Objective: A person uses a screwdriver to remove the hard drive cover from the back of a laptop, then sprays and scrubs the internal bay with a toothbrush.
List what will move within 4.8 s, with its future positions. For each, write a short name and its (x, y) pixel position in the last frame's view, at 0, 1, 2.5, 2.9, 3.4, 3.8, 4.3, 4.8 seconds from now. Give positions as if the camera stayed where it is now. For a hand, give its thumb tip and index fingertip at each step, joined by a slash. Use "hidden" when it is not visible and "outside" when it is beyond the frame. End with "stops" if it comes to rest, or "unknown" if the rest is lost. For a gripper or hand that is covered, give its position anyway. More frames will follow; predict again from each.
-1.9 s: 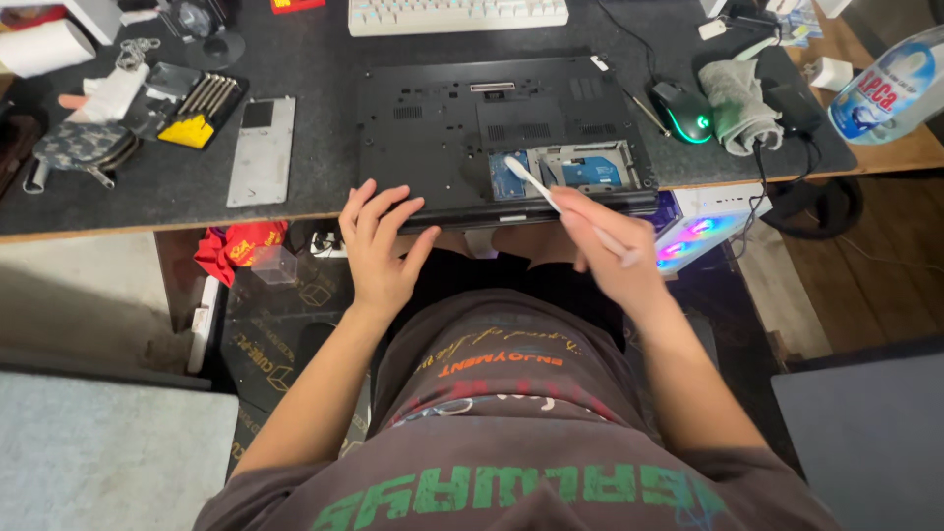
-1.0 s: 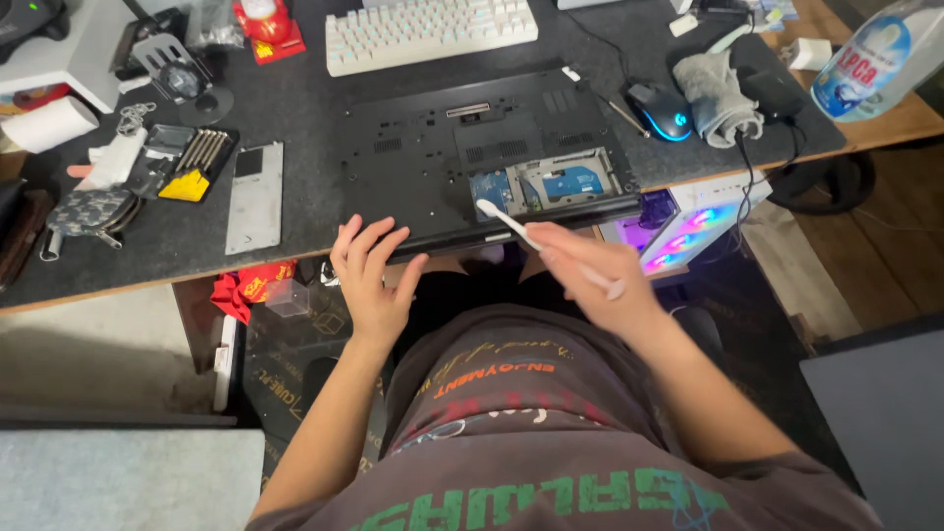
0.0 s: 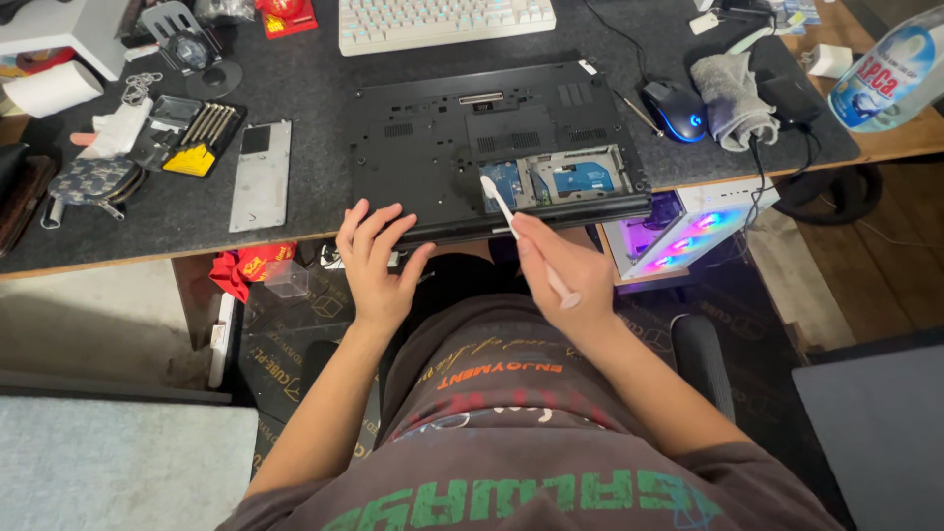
left hand: (436, 250)/(416, 226) (306, 204)/(322, 204) (332, 205)/(354, 197) (336, 201)/(353, 198) (336, 199)/(353, 197) (350, 209)/(361, 212) stops
right hand: (531, 255)/(522, 235) (517, 279)/(518, 241) (532, 264)/(523, 232) (535, 270)/(524, 236) (529, 264)/(520, 229) (530, 261)/(517, 229) (529, 248)/(515, 220) (542, 255)/(524, 235)

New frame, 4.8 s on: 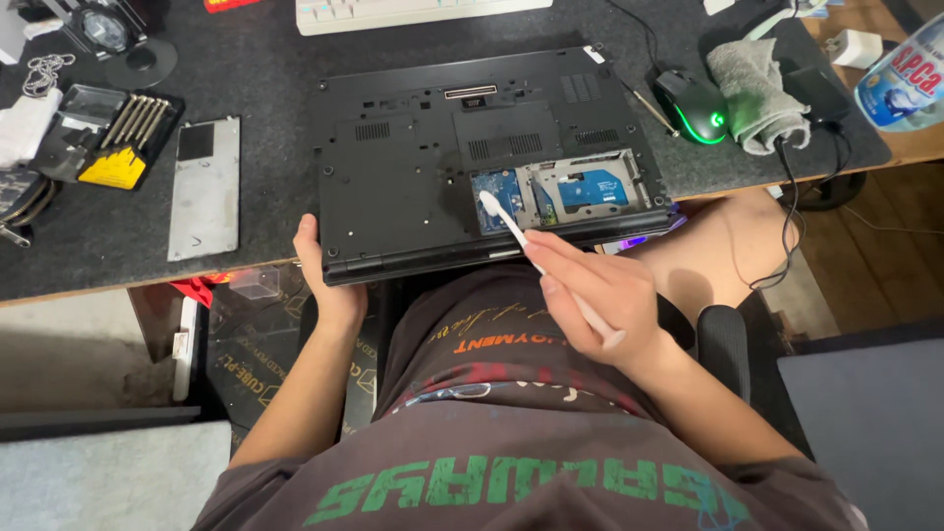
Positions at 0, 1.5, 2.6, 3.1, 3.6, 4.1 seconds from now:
white and pink toothbrush: (546, 265) (564, 259) (587, 247) (580, 238) stops
right hand: (549, 284)/(528, 261) (586, 280)/(558, 259) (595, 273)/(569, 249) (592, 266)/(567, 242) (588, 268)/(564, 242) (582, 269)/(558, 244)

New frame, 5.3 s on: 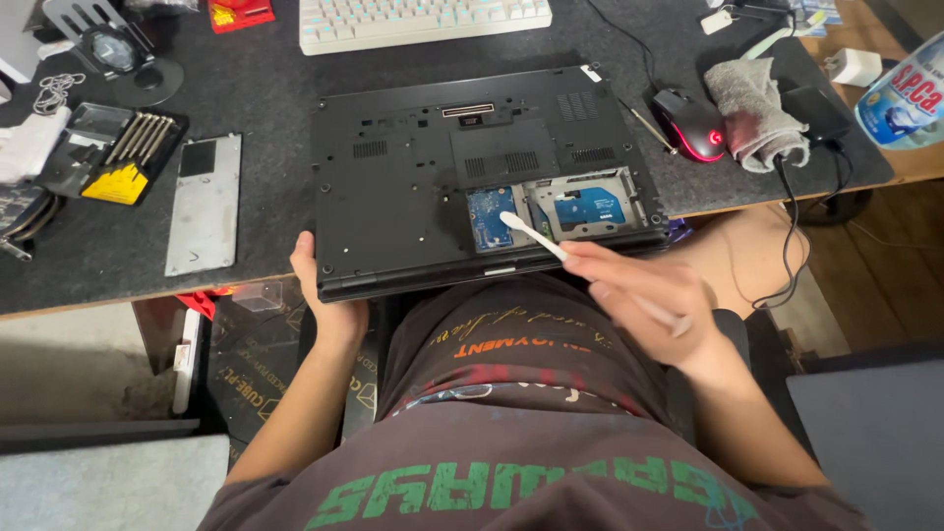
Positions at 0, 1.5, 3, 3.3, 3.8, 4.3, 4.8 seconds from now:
white and pink toothbrush: (587, 271) (554, 265) (641, 212) (682, 152) (625, 169) (577, 189) (582, 211)
left hand: (310, 237)/(335, 231) (307, 240)/(362, 215) (316, 246)/(368, 224) stops
right hand: (594, 288)/(563, 273) (563, 287)/(544, 270) (798, 214)/(681, 218) (779, 267)/(685, 208) (636, 202)/(616, 163) (574, 200)/(562, 195) (576, 212)/(569, 207)

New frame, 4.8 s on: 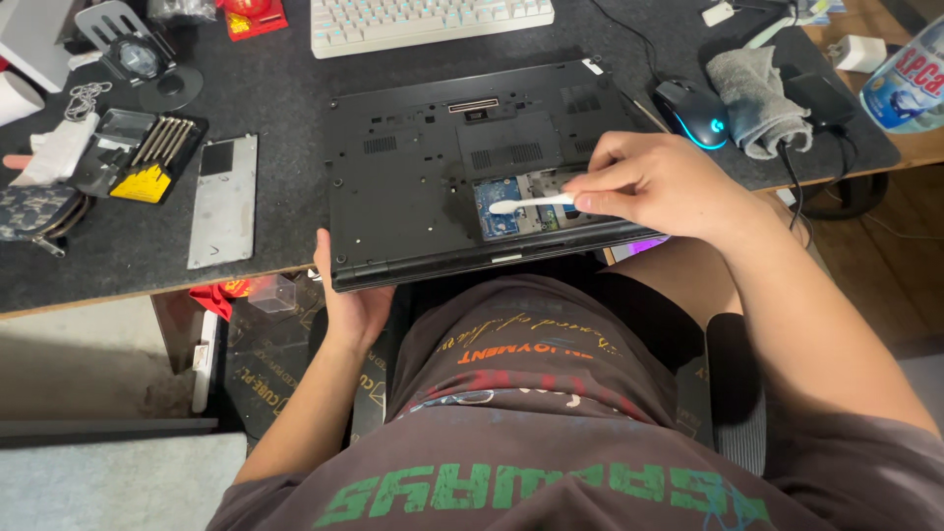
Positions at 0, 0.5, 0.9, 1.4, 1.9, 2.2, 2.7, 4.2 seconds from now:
white and pink toothbrush: (583, 198) (576, 197) (586, 203) (559, 252) (553, 222) (606, 199) (623, 193) (583, 204)
right hand: (577, 199)/(570, 194) (572, 209)/(564, 208) (580, 212)/(577, 215) (559, 256)/(543, 259) (561, 232)/(540, 233) (592, 212)/(594, 215) (617, 218)/(603, 199) (581, 214)/(567, 212)

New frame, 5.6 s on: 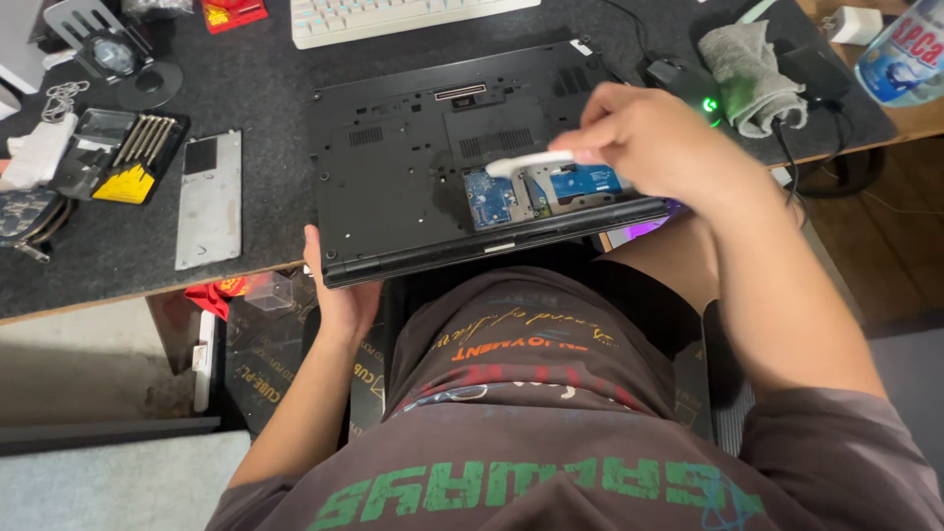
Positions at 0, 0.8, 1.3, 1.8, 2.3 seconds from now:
white and pink toothbrush: (581, 155) (545, 179) (517, 218) (509, 222) (495, 245)
right hand: (574, 165)/(560, 161) (582, 198)/(534, 178) (543, 309)/(515, 257) (480, 379)/(492, 252) (471, 386)/(480, 269)

